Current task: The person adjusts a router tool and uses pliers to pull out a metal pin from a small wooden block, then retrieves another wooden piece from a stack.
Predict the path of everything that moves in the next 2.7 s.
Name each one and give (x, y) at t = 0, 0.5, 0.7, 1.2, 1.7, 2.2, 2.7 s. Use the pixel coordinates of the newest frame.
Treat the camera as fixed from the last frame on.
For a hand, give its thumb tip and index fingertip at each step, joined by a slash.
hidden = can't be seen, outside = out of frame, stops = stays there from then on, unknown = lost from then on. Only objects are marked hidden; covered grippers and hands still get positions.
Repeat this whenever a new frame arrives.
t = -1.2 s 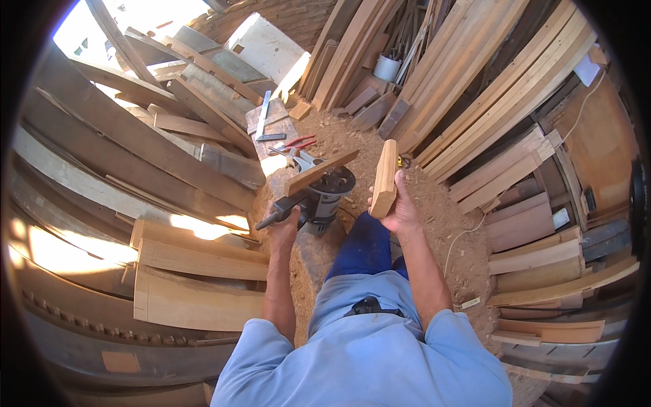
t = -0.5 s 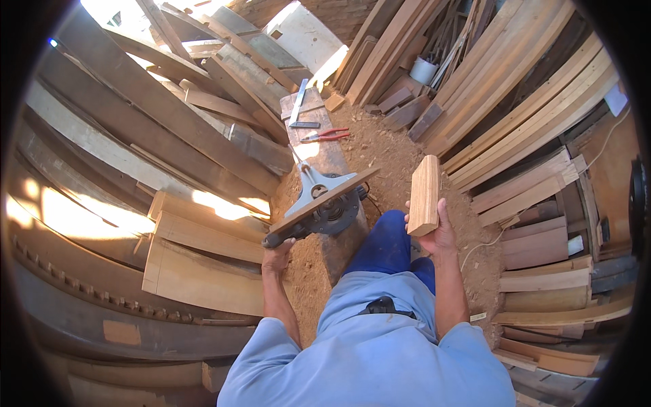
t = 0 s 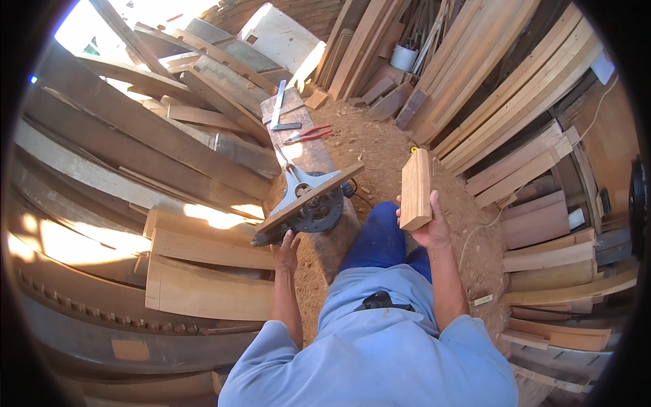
small light wooden block: (416, 189) (424, 189) (429, 186) (476, 179) (438, 145) (404, 130) (391, 117)
left hand: (289, 232)/(280, 226) (287, 236)/(279, 232) (283, 236)/(275, 232) (295, 261)/(297, 263) (385, 227)/(383, 230) (391, 143)/(385, 156) (381, 110)/(388, 117)
right hand: (438, 192)/(409, 190) (446, 191)/(416, 187) (451, 188)/(422, 184) (492, 180)/(469, 177) (452, 134)/(433, 146) (411, 122)/(400, 134) (400, 110)/(385, 113)

